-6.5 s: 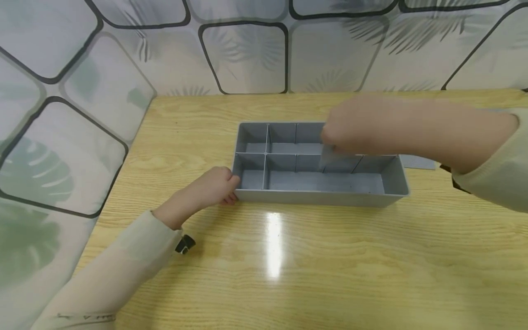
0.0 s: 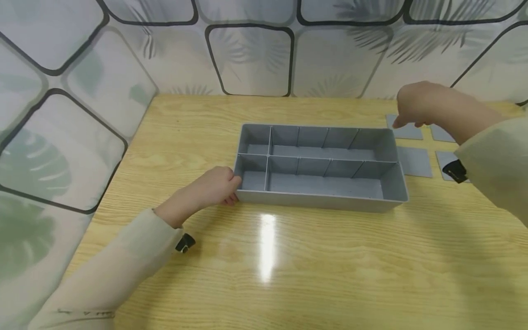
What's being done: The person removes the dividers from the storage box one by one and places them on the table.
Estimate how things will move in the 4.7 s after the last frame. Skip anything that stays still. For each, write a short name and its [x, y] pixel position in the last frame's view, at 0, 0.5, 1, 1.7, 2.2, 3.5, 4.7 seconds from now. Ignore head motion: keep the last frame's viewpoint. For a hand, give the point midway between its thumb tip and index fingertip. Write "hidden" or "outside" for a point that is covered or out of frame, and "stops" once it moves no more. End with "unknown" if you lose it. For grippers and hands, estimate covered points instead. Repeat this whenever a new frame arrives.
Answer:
gray square plastic divider: [271, 140] [271, 140] [271, 140] [271, 140] [271, 140] [267, 150] [267, 139]

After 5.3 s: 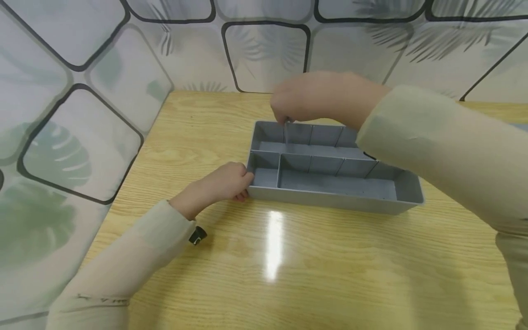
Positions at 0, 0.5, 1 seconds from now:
gray square plastic divider: [286, 133] [321, 123] [366, 121]
right hand: [293, 124] [326, 119] [372, 124]

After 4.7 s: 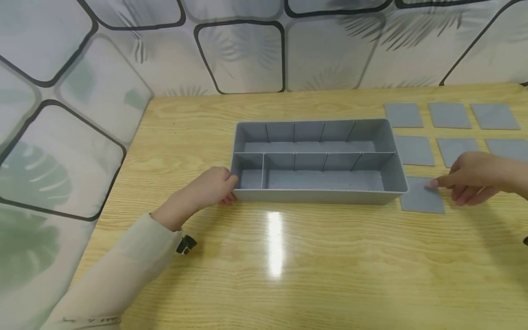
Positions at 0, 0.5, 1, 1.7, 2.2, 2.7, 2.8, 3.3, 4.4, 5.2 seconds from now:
gray square plastic divider: [422, 195] [406, 211] stops
gray square plastic divider: [263, 171] [263, 171] [263, 171] [263, 171] [263, 171] [263, 171] [263, 171] [262, 179] [260, 187] [261, 187]
left hand: [234, 185] [234, 185] [233, 186] [234, 186] [235, 185] [235, 185] [235, 184] [234, 184] [235, 185] [234, 175]
right hand: [438, 189] [447, 178] [414, 155] [350, 150] [315, 153] [279, 157] [270, 159] [254, 172] [263, 183] [261, 182]

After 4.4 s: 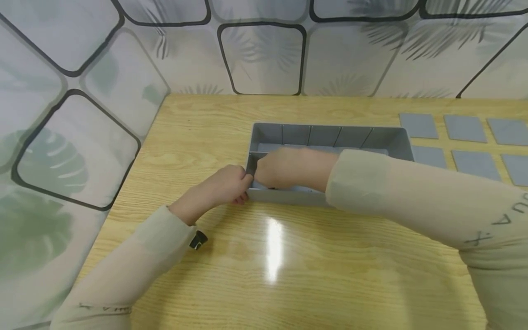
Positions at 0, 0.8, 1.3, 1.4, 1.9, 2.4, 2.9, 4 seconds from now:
left hand: [250, 184] [250, 173] [254, 151] [254, 152] [246, 153] stops
right hand: [280, 183] [277, 183] [276, 183] [276, 183] [277, 180] [280, 173] [285, 165] unknown

